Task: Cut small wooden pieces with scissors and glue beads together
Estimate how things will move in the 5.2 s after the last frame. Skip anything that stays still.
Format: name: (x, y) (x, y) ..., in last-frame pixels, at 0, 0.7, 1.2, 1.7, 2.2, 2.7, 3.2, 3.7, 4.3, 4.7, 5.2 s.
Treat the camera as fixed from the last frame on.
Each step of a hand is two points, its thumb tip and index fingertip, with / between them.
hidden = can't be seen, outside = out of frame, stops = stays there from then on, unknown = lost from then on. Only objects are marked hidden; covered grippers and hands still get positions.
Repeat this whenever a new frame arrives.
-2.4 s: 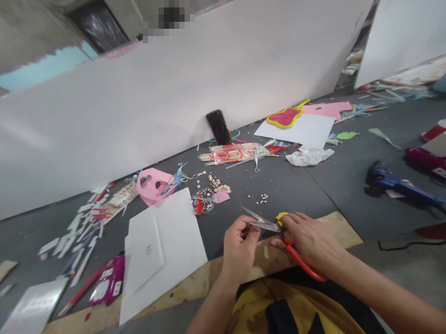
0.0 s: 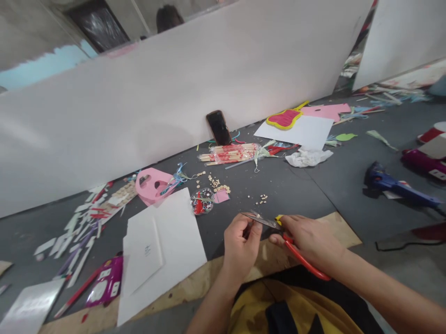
scissors with red and yellow handles: (283, 231) (279, 228) (290, 232) (290, 238) (285, 225) (282, 233) (281, 235) (277, 226) (279, 231) (281, 232) (279, 223)
left hand: (258, 220)/(262, 225) (259, 223)/(266, 228) (264, 222)/(272, 227) (257, 221)/(263, 224) (253, 223)/(258, 224) (250, 222)/(256, 228) (250, 222)/(255, 223) (252, 225)/(257, 227) (253, 221)/(259, 230) (251, 216)/(257, 220) (251, 219)/(257, 222)
right hand: (273, 231)/(283, 231) (273, 236)/(280, 227) (280, 233)/(292, 235) (276, 236)/(293, 250) (285, 235)/(282, 222) (271, 230)/(280, 231) (269, 235)/(284, 246) (272, 243)/(273, 224) (269, 231)/(281, 233) (269, 232)/(284, 242) (272, 237)/(279, 224)

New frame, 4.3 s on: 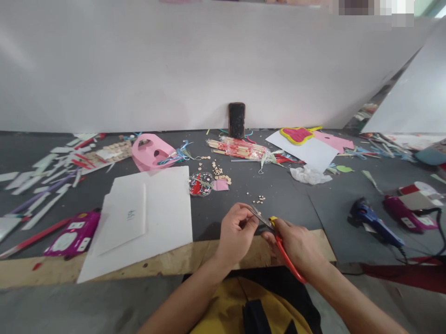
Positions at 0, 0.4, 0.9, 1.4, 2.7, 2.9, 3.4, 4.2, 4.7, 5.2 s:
scissors with red and yellow handles: (275, 232) (276, 234) (276, 225) (276, 229) (277, 222) (275, 216) (284, 203) (283, 212) (306, 205) (306, 205)
thin wooden stick: (249, 218) (253, 212) (249, 216) (250, 218) (249, 210) (252, 210) (273, 232) (273, 242) (256, 210) hidden
left hand: (257, 216)/(260, 225) (256, 211)/(260, 216) (255, 213)/(260, 218) (259, 216)/(262, 224) (257, 207)/(259, 213) (259, 208)/(260, 212) (286, 231)/(280, 232) (288, 241)/(280, 247) (260, 211)/(262, 212) (266, 207)/(264, 210)
right hand: (266, 229)/(274, 235) (266, 230)/(276, 243) (266, 236)/(274, 226) (267, 228)/(274, 231) (270, 225)/(277, 224) (270, 220)/(278, 217) (284, 209)/(287, 205) (283, 225)/(289, 213) (301, 216)/(313, 212) (301, 218)/(313, 213)

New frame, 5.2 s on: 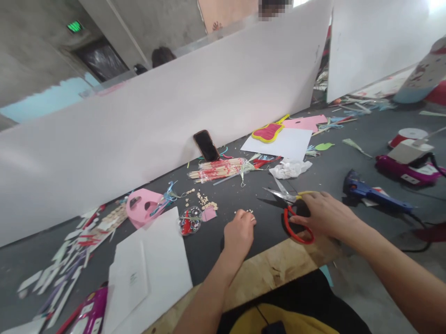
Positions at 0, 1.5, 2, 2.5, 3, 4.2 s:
scissors with red and yellow handles: (293, 200) (283, 199) (283, 199) (283, 200) (287, 200) (250, 226)
left hand: (252, 219)/(254, 222) (227, 219)/(230, 220) (231, 221)/(234, 221) (225, 218)/(230, 216) (224, 218)/(230, 215) (230, 222)/(233, 221)
right hand: (292, 217)/(304, 206) (249, 205)/(249, 210) (251, 201)/(250, 206) (278, 202)/(280, 192) (287, 211)/(291, 195) (250, 237)/(254, 218)

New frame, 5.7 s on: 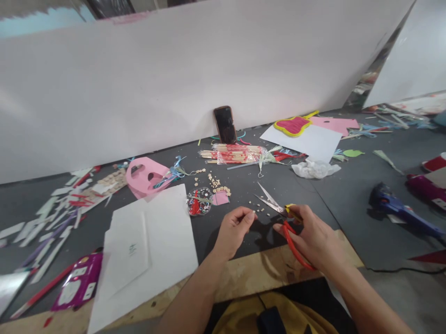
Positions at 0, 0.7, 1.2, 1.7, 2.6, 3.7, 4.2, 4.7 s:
scissors with red and yellow handles: (285, 213) (291, 218) (279, 229) (274, 229) (272, 226) (277, 232) (280, 236) (276, 239)
thin wooden stick: (246, 217) (248, 216) (249, 216) (247, 219) (246, 219) (249, 224) (250, 233) (246, 233)
left hand: (254, 212)/(256, 220) (257, 217)/(256, 219) (255, 215)/(256, 217) (257, 217)/(256, 218) (257, 217)/(256, 221) (259, 220)/(259, 224) (260, 227)/(263, 230) (256, 227)/(258, 230)
right hand: (280, 222)/(289, 213) (286, 225)/(294, 206) (279, 239)/(281, 216) (270, 240)/(274, 217) (268, 238)/(271, 218) (274, 247)/(278, 230) (273, 262)/(279, 231) (272, 253)/(280, 245)

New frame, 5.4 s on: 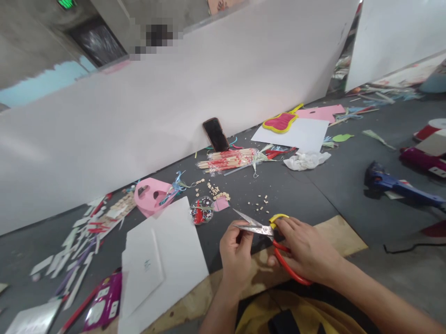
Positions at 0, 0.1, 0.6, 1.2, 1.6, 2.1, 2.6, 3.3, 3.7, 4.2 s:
right hand: (272, 251)/(273, 232) (272, 251)/(273, 231) (272, 244)/(276, 235) (273, 248)/(275, 230) (273, 243)/(277, 234) (273, 243)/(280, 237) (274, 245)/(278, 235) (273, 244)/(280, 236) stops

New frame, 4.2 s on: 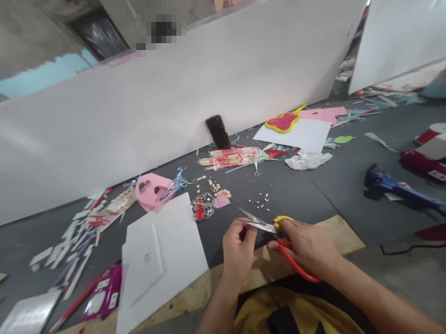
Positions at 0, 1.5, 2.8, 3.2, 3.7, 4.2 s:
right hand: (273, 238)/(281, 234) (274, 237)/(281, 232) (272, 237)/(284, 239) (276, 240)/(282, 231) (277, 243)/(282, 230) (273, 239)/(287, 242)

